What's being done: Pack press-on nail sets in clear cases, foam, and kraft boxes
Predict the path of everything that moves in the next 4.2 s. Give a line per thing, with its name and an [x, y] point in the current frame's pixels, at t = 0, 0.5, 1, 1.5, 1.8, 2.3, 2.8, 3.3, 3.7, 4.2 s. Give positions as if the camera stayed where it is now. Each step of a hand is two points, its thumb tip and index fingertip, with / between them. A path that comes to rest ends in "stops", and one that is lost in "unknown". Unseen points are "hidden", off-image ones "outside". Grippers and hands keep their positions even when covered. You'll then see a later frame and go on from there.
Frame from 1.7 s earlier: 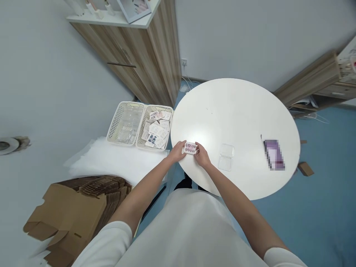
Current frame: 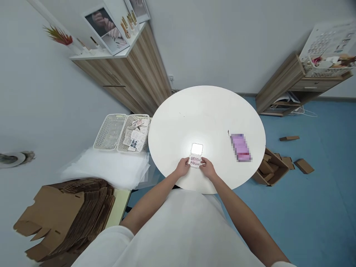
card of pink press-on nails: [195, 161] [196, 161] [196, 166] [192, 164] [191, 165] [179, 160] [158, 146] [157, 141] stops
clear hinged plastic case: [196, 156] [197, 157] [197, 160] [192, 163] [191, 165] [179, 160] [158, 145] [157, 141] stops
left hand: [189, 164]/[192, 158] [189, 164]/[189, 157] [189, 168]/[189, 160] [184, 166]/[185, 161] [185, 169]/[184, 163] [173, 165]/[172, 160] [156, 150]/[154, 145] [155, 149]/[153, 142] [148, 170]/[145, 163] [134, 184]/[130, 179]
right hand: [200, 165]/[201, 156] [205, 159]/[203, 156] [205, 158]/[203, 153] [199, 165]/[199, 158] [197, 168]/[198, 158] [184, 164]/[186, 158] [160, 150]/[165, 143] [159, 147]/[165, 140] [164, 157]/[167, 148] [143, 170]/[142, 162]

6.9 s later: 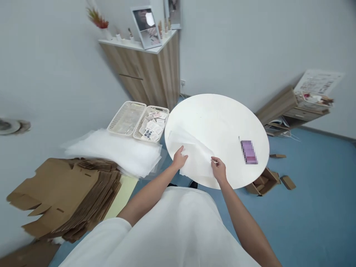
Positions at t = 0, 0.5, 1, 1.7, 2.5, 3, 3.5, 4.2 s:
card of pink press-on nails: [174, 136] [174, 136] [174, 136] [174, 136] [193, 146] [207, 162] stops
clear hinged plastic case: [174, 136] [174, 136] [174, 136] [174, 136] [193, 146] [207, 162] stops
white foam sheet: [193, 152] [201, 153] [202, 154] [202, 154] [202, 154] [202, 154] [202, 154] [205, 153]
left hand: [187, 156]/[182, 146] [195, 160]/[194, 151] [199, 167]/[201, 158] [178, 146]/[173, 138] [186, 147]/[187, 140] [203, 165]/[206, 159] [200, 176]/[201, 169] [193, 165]/[194, 166]
right hand: [212, 163]/[211, 158] [220, 176]/[219, 168] [216, 172]/[216, 164] [194, 150]/[194, 145] [195, 151]/[196, 145] [216, 168]/[213, 162] [208, 177]/[207, 175] [216, 174]/[214, 176]

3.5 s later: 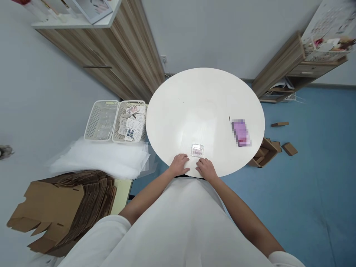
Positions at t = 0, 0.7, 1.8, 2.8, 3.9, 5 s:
white foam sheet: [199, 137] [200, 137] [199, 138] [197, 141] [197, 140] [195, 144]
left hand: [190, 169]/[191, 161] [181, 159]/[183, 160] [189, 163]/[192, 157] [185, 155]/[188, 152] [187, 162]/[191, 149] [179, 152]/[179, 154]
right hand: [198, 168]/[197, 166] [206, 164]/[205, 166] [198, 163]/[197, 158] [198, 155]/[198, 154] [195, 162]/[195, 153] [199, 154]/[200, 153]

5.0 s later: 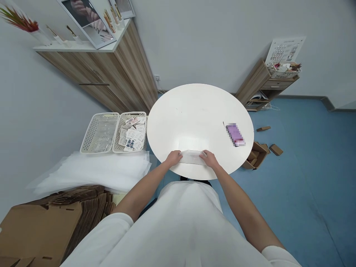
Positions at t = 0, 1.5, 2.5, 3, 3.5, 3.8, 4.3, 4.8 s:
white foam sheet: [192, 151] [188, 150] [188, 151] [193, 149] [194, 149] [194, 149] [194, 150] [193, 159]
left hand: [182, 156]/[181, 158] [191, 170]/[197, 158] [185, 157]/[176, 154] [189, 157]/[188, 158] [192, 161]/[196, 162] [192, 161]/[195, 155] [193, 162]/[196, 154] [187, 167]/[191, 163]
right hand: [201, 156]/[201, 155] [197, 156]/[195, 154] [196, 163]/[195, 152] [196, 163]/[195, 152] [197, 156]/[196, 152] [197, 157]/[196, 153] [197, 165]/[193, 152] [196, 168]/[194, 165]

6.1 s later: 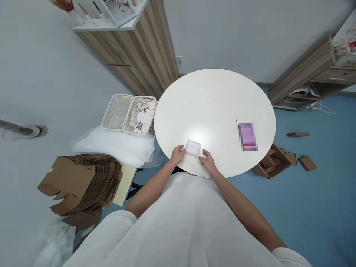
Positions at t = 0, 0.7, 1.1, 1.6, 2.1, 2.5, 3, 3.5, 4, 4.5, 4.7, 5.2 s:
white foam sheet: [193, 148] [176, 131] [166, 117] stops
kraft cardboard box blank: [67, 184] [67, 184] [67, 184] [67, 184] [67, 184] [67, 184] [67, 184] [67, 185] [62, 186] [59, 184] [47, 186] [54, 181]
left hand: [184, 150]/[184, 146] [170, 140]/[170, 133] [161, 127]/[161, 120] [161, 128]/[161, 120] [162, 135]/[161, 128] [154, 161]/[155, 156] [106, 181]/[107, 174] [86, 197]/[84, 194] [78, 196]/[86, 195] [69, 199]/[79, 196] [58, 204]/[70, 197] [78, 198]/[80, 192]
right hand: [200, 157]/[203, 150] [177, 136]/[181, 131] [166, 122]/[171, 119] [167, 123]/[172, 118] [175, 136]/[178, 133] [166, 147]/[167, 146] [115, 166]/[115, 162] [90, 169]/[87, 166] [76, 166]/[80, 162] [93, 189]/[94, 184] [77, 184]/[82, 170] [72, 165]/[76, 158]

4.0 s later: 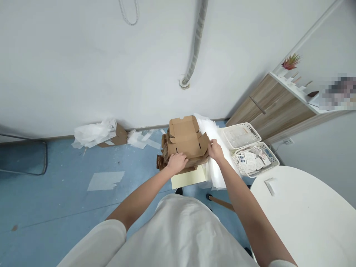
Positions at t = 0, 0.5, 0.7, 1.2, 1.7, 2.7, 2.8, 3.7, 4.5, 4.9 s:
kraft cardboard box blank: [186, 140] [188, 138] [188, 135] [200, 142] [272, 187] [302, 258] [307, 262] [299, 255] [287, 244] [287, 243]
left hand: [187, 159]/[185, 161] [185, 155]/[184, 158] [185, 154]/[186, 155] [199, 169]/[199, 164] [238, 182]/[232, 167] [278, 235]/[275, 216] [279, 254]/[286, 236] [272, 253]/[293, 239] [263, 231]/[259, 213] [266, 225]/[266, 221]
right hand: [210, 145]/[209, 143] [196, 166]/[195, 161] [203, 158]/[207, 149] [226, 152]/[224, 147] [312, 227]/[304, 216] outside outside outside outside/[299, 260] outside/[297, 255]

